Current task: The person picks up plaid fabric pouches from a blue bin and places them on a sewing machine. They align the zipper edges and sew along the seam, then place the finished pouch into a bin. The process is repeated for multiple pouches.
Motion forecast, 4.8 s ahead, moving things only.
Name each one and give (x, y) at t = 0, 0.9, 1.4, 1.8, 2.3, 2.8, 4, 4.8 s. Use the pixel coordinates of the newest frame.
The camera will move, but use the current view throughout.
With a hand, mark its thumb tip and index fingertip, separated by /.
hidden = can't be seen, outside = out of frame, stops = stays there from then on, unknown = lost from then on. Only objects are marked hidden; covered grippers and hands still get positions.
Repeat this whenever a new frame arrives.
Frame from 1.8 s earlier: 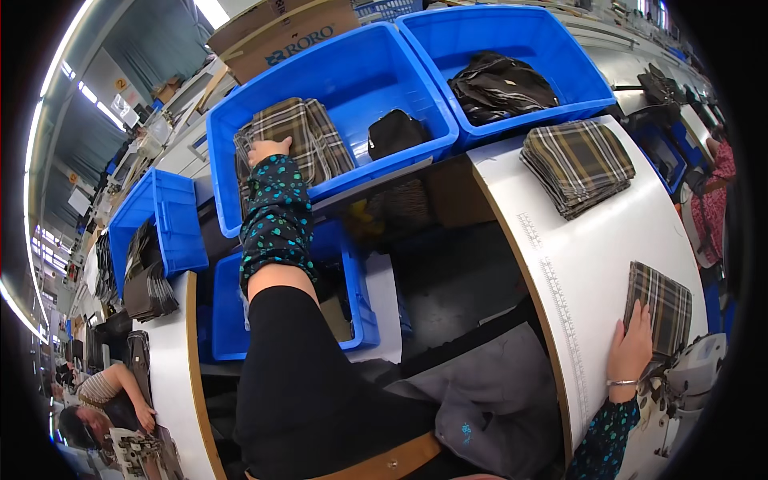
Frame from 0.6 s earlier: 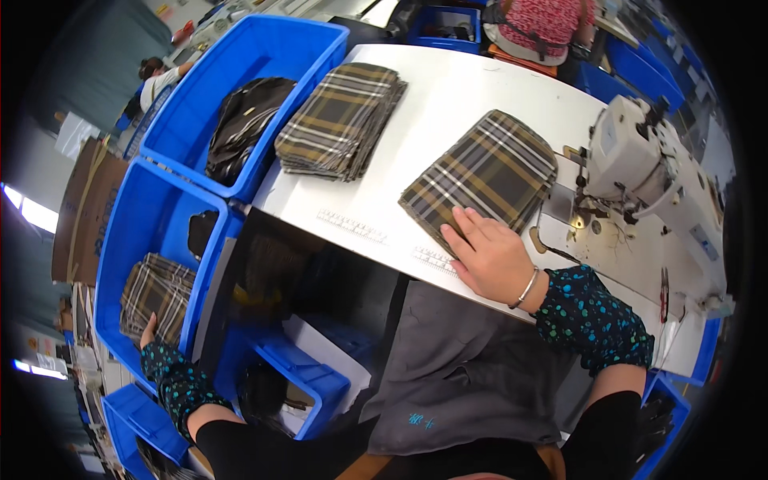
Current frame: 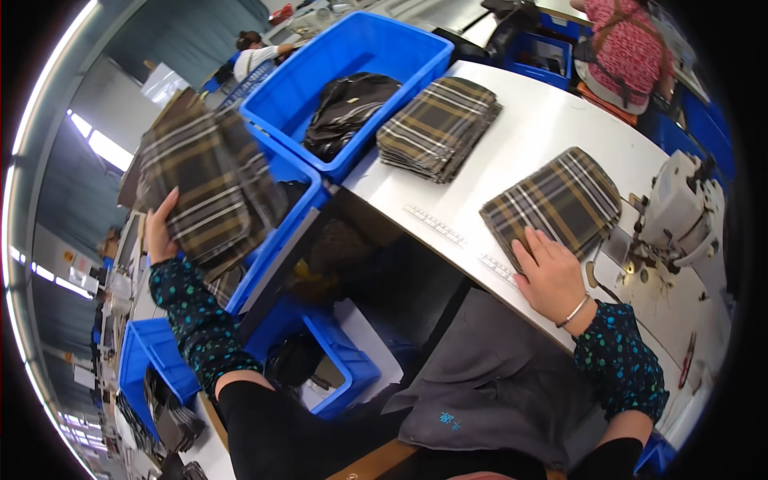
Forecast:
stack of plaid fabric pieces: (210, 186) (542, 225) (527, 218) (534, 213) (557, 234) (563, 224) (566, 221) (559, 224)
left hand: (169, 197)/(174, 188) (521, 195)/(514, 166) (510, 193)/(504, 173) (519, 192)/(515, 165) (549, 203)/(528, 167) (527, 274)/(540, 252) (527, 262)/(544, 253) (521, 302)/(534, 284)
right hand: (519, 279)/(517, 243) (576, 250)/(581, 233) (558, 230)/(558, 218) (605, 247)/(595, 255) (600, 254)/(595, 261) (580, 272)/(583, 268) (561, 310)/(569, 296) (565, 298)/(565, 290)

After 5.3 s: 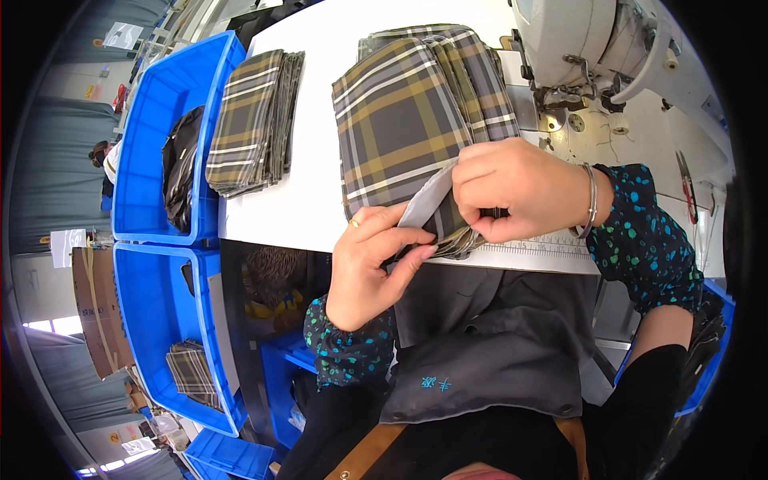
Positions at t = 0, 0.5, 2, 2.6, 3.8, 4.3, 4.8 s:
left hand: (426, 251)/(425, 235) (400, 222)/(396, 216) (402, 223)/(397, 230) (430, 249)/(427, 225) (430, 244)/(414, 234) (427, 244)/(430, 233) (436, 242)/(426, 233)
right hand: (480, 223)/(490, 216) (475, 232)/(464, 230) (484, 234)/(476, 224) (470, 227)/(458, 222) (465, 229)/(469, 217) stops

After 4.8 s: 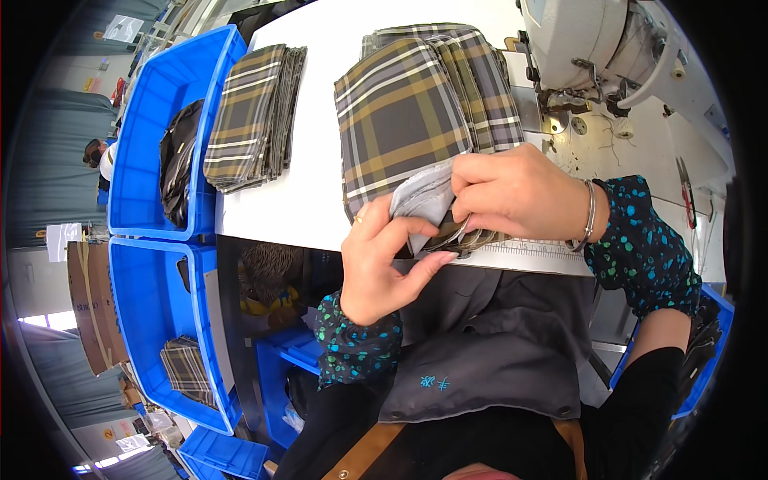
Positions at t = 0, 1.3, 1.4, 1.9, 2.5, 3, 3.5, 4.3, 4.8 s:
stack of plaid fabric pieces: (416, 136) (422, 131) (426, 128) (429, 129) stops
left hand: (438, 242)/(429, 233) (426, 239)/(434, 238) (435, 237)/(439, 224) (429, 233)/(443, 241) (453, 233)/(442, 222) (447, 230)/(452, 224) (453, 239)/(443, 228) (452, 214)/(448, 209) (405, 217)/(423, 211)
right hand: (472, 230)/(469, 215) (496, 220)/(494, 212) (492, 219)/(493, 209) (501, 233)/(508, 218) (501, 219)/(498, 208) (499, 240)/(501, 228) (503, 221)/(503, 208) (516, 212)/(519, 203) (491, 250)/(494, 240)

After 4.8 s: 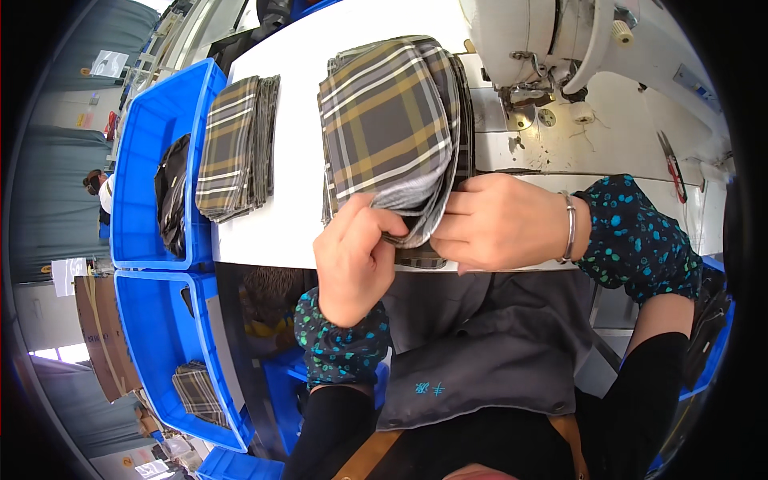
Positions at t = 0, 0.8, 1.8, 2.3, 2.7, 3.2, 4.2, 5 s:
left hand: (377, 233)/(390, 225) (400, 232)/(391, 244) (400, 209)/(401, 193) (400, 227)/(415, 214) (409, 226)/(410, 218) (402, 214)/(400, 211) (418, 240)/(408, 215) (392, 220)/(396, 220)
right hand: (465, 255)/(466, 245) (447, 230)/(447, 214) (458, 235)/(458, 219) (462, 222)/(459, 211) (461, 217)/(456, 203) (469, 220)/(465, 209) (457, 222)/(457, 210) (469, 231)/(467, 209)

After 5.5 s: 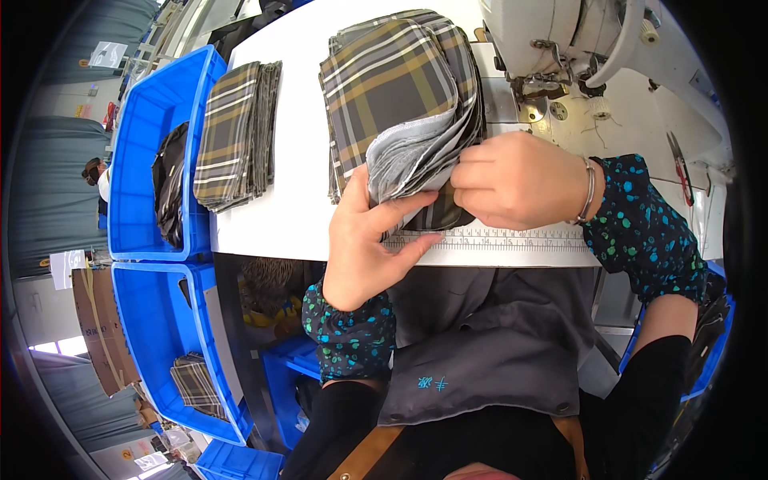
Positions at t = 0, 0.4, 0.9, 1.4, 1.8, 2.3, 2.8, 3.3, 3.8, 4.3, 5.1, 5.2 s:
left hand: (429, 234)/(431, 196) (425, 219)/(424, 204) (416, 208)/(415, 202) (404, 197)/(402, 199) (401, 197)/(398, 200) (420, 207)/(401, 200) (407, 208)/(421, 195) (402, 201)/(395, 211) (431, 231)/(427, 198) (424, 220)/(418, 199) (401, 222)/(412, 209) (409, 224)/(411, 211)
right hand: (480, 208)/(474, 198) (468, 202)/(469, 191) (466, 206)/(463, 188) (481, 219)/(486, 206) (484, 207)/(490, 196) (476, 203)/(478, 192) (484, 210)/(485, 200) (482, 217)/(479, 205) (484, 219)/(476, 205) (478, 207)/(484, 196) (462, 216)/(461, 206) (460, 216)/(460, 206)

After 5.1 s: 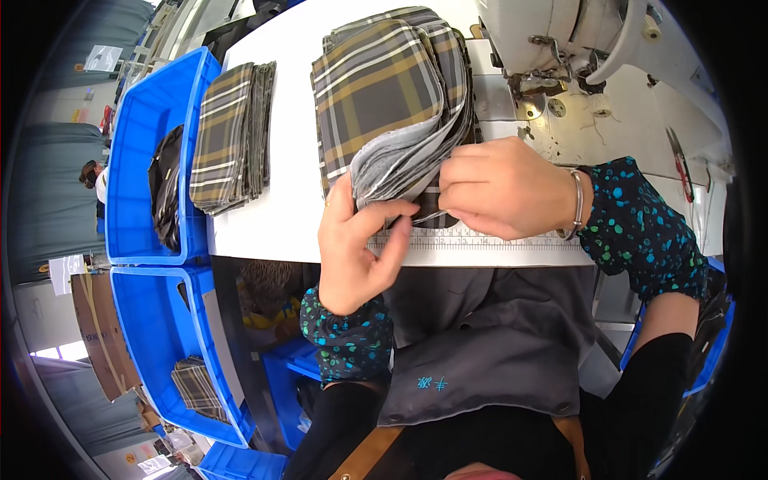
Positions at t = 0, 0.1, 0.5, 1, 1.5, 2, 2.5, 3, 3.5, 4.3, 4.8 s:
left hand: (398, 222)/(409, 209) (407, 225)/(408, 211) (399, 215)/(396, 210) (398, 203)/(383, 210) (414, 226)/(414, 208) (406, 214)/(405, 208) (415, 218)/(404, 207) (391, 204)/(385, 215) (429, 227)/(419, 199) (408, 197)/(398, 195) (418, 203)/(407, 193)
right hand: (460, 215)/(459, 205) (458, 215)/(458, 206) (467, 214)/(460, 206) (471, 219)/(476, 204) (466, 215)/(468, 204) (476, 218)/(469, 194) (478, 198)/(475, 189) (476, 196)/(475, 182) (476, 195)/(483, 184) (481, 195)/(489, 185) (482, 221)/(487, 211)

